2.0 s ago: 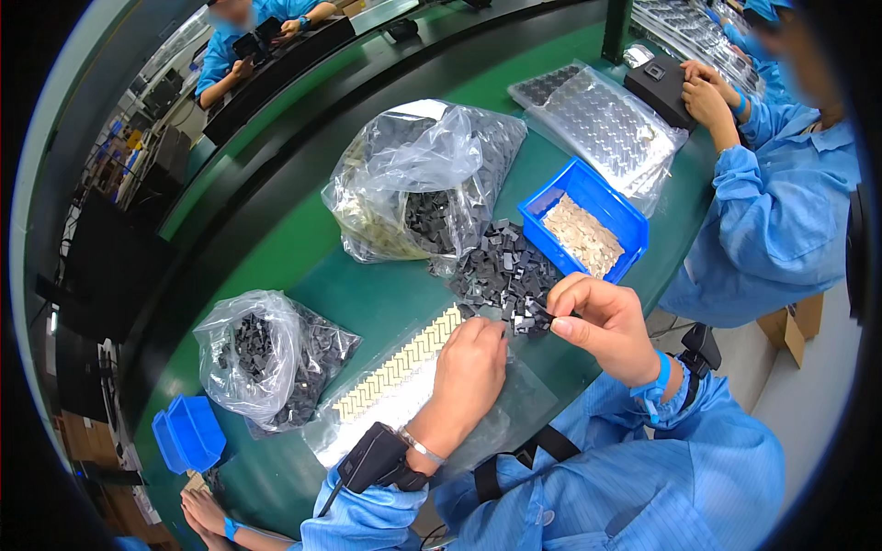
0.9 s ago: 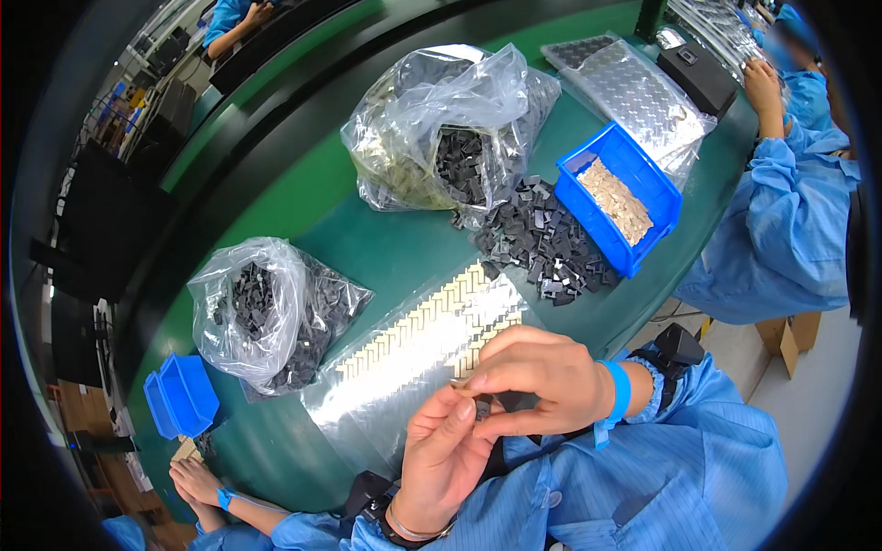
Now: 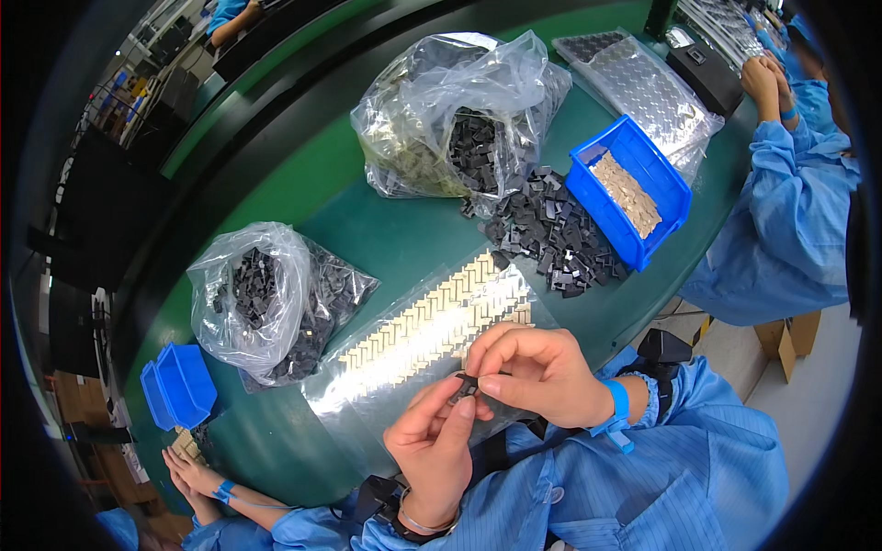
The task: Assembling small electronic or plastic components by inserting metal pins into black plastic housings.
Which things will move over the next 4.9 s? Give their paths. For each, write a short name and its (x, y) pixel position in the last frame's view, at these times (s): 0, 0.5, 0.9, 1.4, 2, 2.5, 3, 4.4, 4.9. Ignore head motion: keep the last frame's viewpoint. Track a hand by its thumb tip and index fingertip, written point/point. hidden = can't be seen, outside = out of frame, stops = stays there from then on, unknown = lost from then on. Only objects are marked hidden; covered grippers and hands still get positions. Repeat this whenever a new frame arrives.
small black plastic housing: (466, 390) (465, 389) (467, 392) (469, 393) (471, 394) (465, 397) (478, 411) (446, 395) (450, 379)
left hand: (466, 406)/(455, 376) (469, 403)/(457, 377) (470, 405)/(458, 378) (472, 406)/(459, 380) (474, 411)/(458, 384) (469, 413)/(456, 383) (482, 418)/(455, 366) (419, 392)/(441, 378) (422, 384)/(446, 370)
right hand: (487, 387)/(482, 383) (483, 389)/(485, 384) (482, 393)/(488, 386) (481, 399)/(488, 387) (483, 404)/(496, 387) (483, 409)/(483, 384) (494, 408)/(487, 406) (465, 406)/(464, 393) (457, 393)/(468, 386)

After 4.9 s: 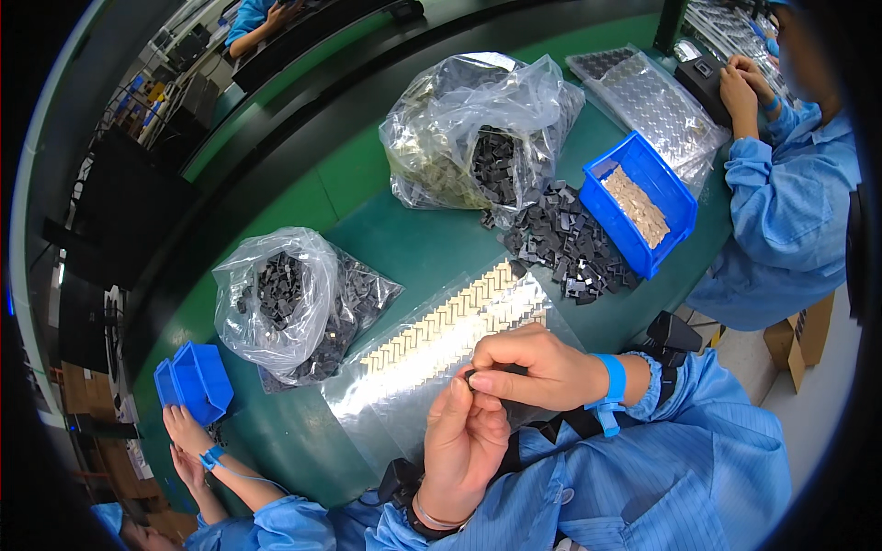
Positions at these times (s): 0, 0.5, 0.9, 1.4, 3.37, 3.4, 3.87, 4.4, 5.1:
small black plastic housing: (470, 377) (260, 419) hidden hidden hidden hidden hidden hidden hidden
small black and gold adhesive strip: hidden hidden hidden hidden hidden hidden (498, 409) (473, 395) (471, 394)
left hand: (443, 383)/(466, 370) (261, 430)/(241, 405) (286, 362)/(264, 334) (484, 392)/(471, 345) (504, 427)/(515, 415) (504, 426)/(514, 414) (498, 413)/(503, 406) (470, 405)/(486, 400) (471, 403)/(466, 388)
right hand: (477, 389)/(486, 385) (497, 393)/(493, 377) (509, 376)/(506, 364) (503, 381)/(491, 362) (519, 423)/(517, 404) (517, 420)/(515, 403) (510, 406)/(513, 394) (502, 397)/(488, 389) (496, 398)/(484, 390)

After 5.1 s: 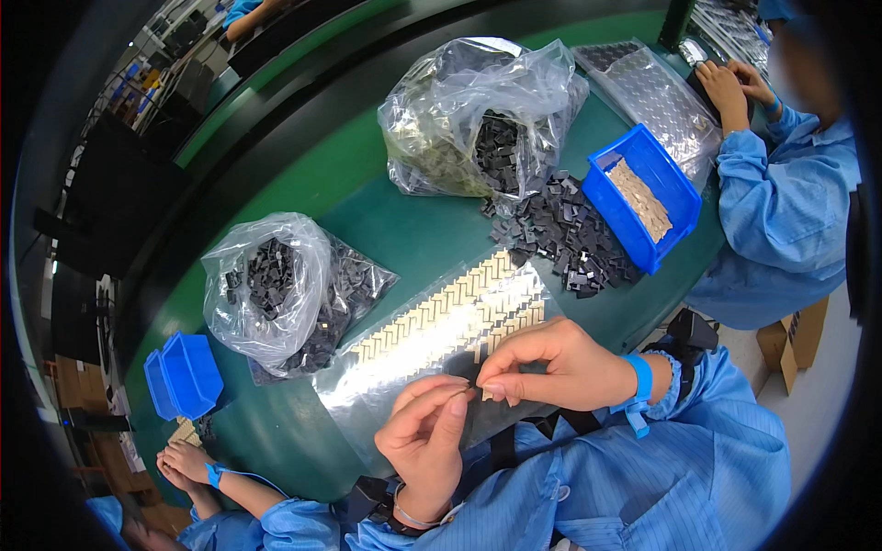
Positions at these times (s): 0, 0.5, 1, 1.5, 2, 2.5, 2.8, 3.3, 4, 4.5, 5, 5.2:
small black plastic housing: (518, 258) (518, 258) (518, 258) (518, 258) (518, 258) (518, 258) (518, 258) (515, 256) (510, 380) (510, 409) (497, 403) (483, 403)
small black and gold adhesive strip: (469, 390) (470, 388) (480, 383) (427, 384) (515, 403) (543, 391) (610, 274) (621, 268) (515, 381) (502, 378) (485, 383) (504, 342)
beige backing paper scrap: (487, 394) (483, 398) (494, 395) (639, 188) hidden hidden hidden hidden hidden hidden hidden hidden
left hand: (468, 400)/(463, 384) (474, 401)/(469, 385) (486, 394)/(482, 377) (428, 398)/(425, 381) (490, 418)/(503, 411) (516, 405)/(523, 393) (530, 317)/(521, 285) (513, 271)/(507, 243) (511, 394)/(502, 330) (497, 429)/(501, 374) (488, 417)/(478, 384) (475, 416)/(464, 385)
right hand: (495, 395)/(483, 386) (489, 397)/(475, 391) (500, 390)/(486, 386) (645, 208)/(640, 200) (619, 279)/(617, 274) (558, 381)/(557, 372) (614, 284)/(617, 278) (625, 274)/(626, 268) (525, 392)/(537, 368) (516, 416)/(508, 369) (511, 410)/(491, 373) (518, 407)/(503, 355)

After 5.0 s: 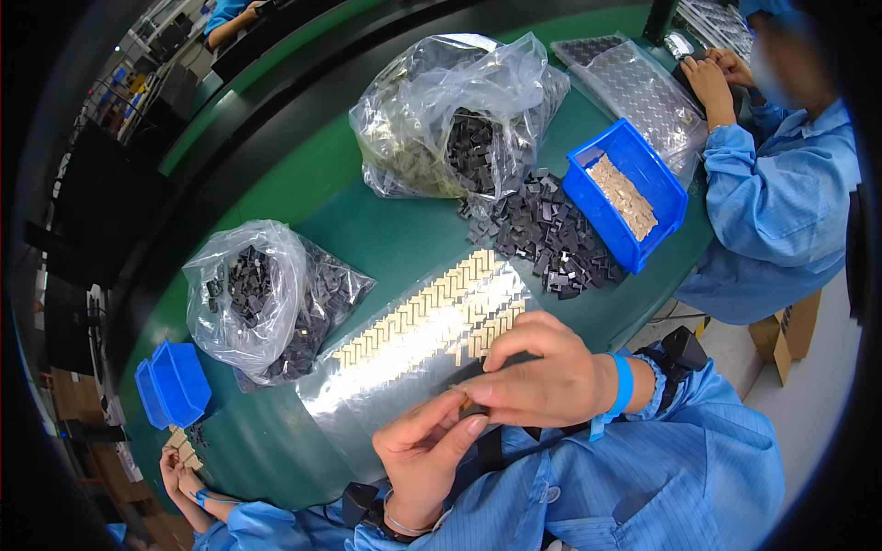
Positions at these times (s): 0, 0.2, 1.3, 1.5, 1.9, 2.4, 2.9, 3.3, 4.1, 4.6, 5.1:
small black plastic housing: (474, 410) (462, 409) (460, 397) (459, 399) (459, 401) (458, 401) (457, 410) (467, 410) (442, 394) (448, 385) (212, 361)
small black and gold adhesive strip: (462, 390) (479, 349) (458, 381) (459, 383) (459, 386) (461, 392) hidden hidden hidden hidden hidden
left hand: (468, 422)/(457, 390) (455, 422)/(443, 391) (468, 406)/(452, 381) (467, 407)/(451, 382) (468, 410)/(451, 384) (461, 413)/(444, 384) (464, 423)/(436, 380) (469, 417)/(448, 376) (424, 407)/(447, 385) (414, 392)/(444, 383) (217, 376)/(201, 354)
right hand: (490, 416)/(466, 381) (496, 414)/(478, 363) (473, 392)/(477, 388) (474, 394)/(478, 389) (469, 395)/(482, 389) (464, 404)/(475, 391) (470, 411)/(468, 394) (478, 406)/(472, 404) (451, 398)/(458, 397) (455, 384)/(453, 378) (486, 399)/(475, 388)

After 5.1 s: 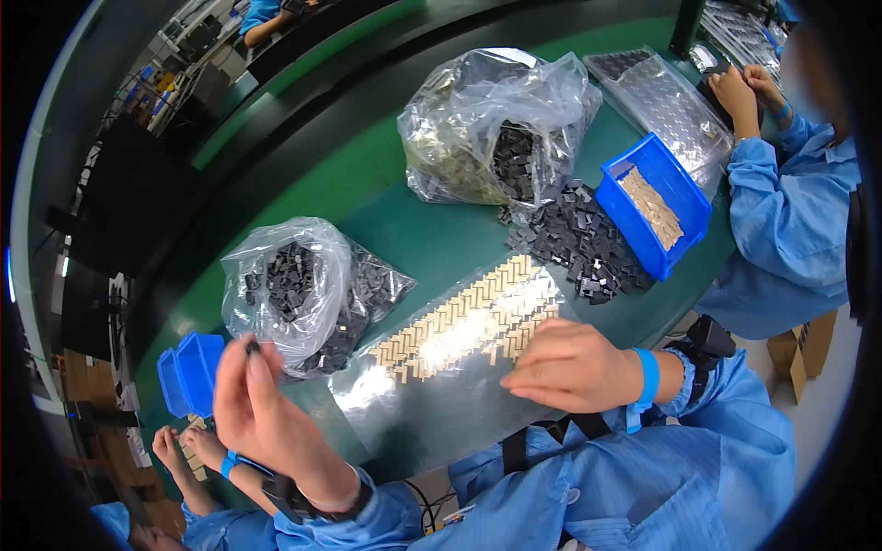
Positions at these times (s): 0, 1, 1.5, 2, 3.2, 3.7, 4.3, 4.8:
left hand: (255, 364)/(240, 342) (495, 370)/(481, 330) (493, 369)/(474, 335) (493, 370)/(472, 337) (475, 396)/(495, 389) (493, 400)/(502, 388) (495, 405)/(499, 397) (469, 399)/(481, 386)
right hand: (520, 396)/(511, 384) (508, 371)/(498, 347) (510, 367)/(496, 350) (508, 361)/(512, 350) (512, 394)/(505, 371) (509, 391)/(513, 378) (509, 401)/(512, 387) (504, 389)/(486, 385)

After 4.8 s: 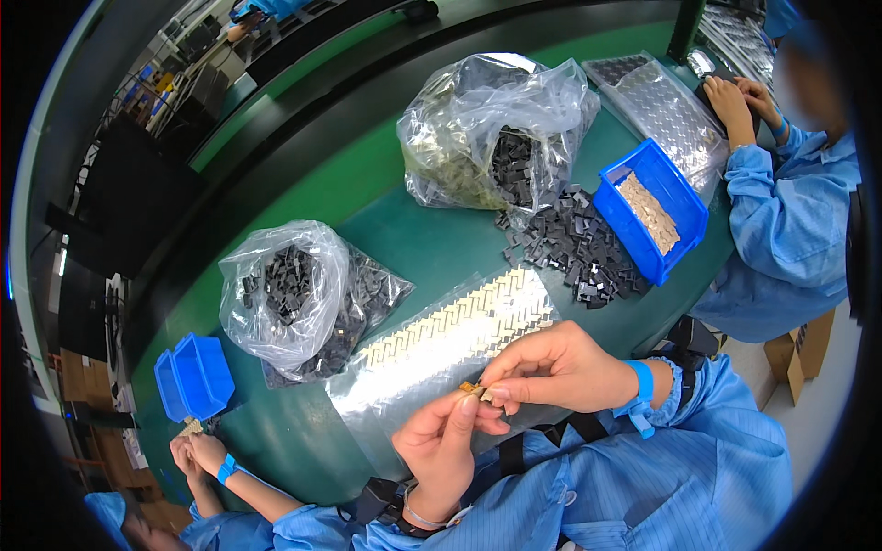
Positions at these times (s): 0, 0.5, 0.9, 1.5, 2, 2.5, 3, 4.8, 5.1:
small black and gold adhesive strip: (470, 388) (473, 393) (474, 389) (475, 387) (453, 393) (540, 405) (559, 390) (540, 398) (522, 400)
beige backing paper scrap: (487, 395) (484, 401) (484, 400) (486, 400) (656, 191) hidden hidden hidden hidden
left hand: (466, 404)/(479, 391) (472, 406)/(466, 385) (475, 401)/(470, 386) (475, 399)/(479, 386) (449, 408)/(442, 391) (511, 423)/(533, 413) (533, 397)/(536, 389) (502, 410)/(512, 388) (508, 415)/(508, 387)
right hand: (501, 394)/(484, 389) (496, 398)/(486, 394) (492, 396)/(478, 393) (492, 396)/(477, 390) (662, 204)/(660, 202) (613, 311)/(611, 304) (571, 385)/(577, 375) (541, 406)/(554, 374) (537, 411)/(536, 388)

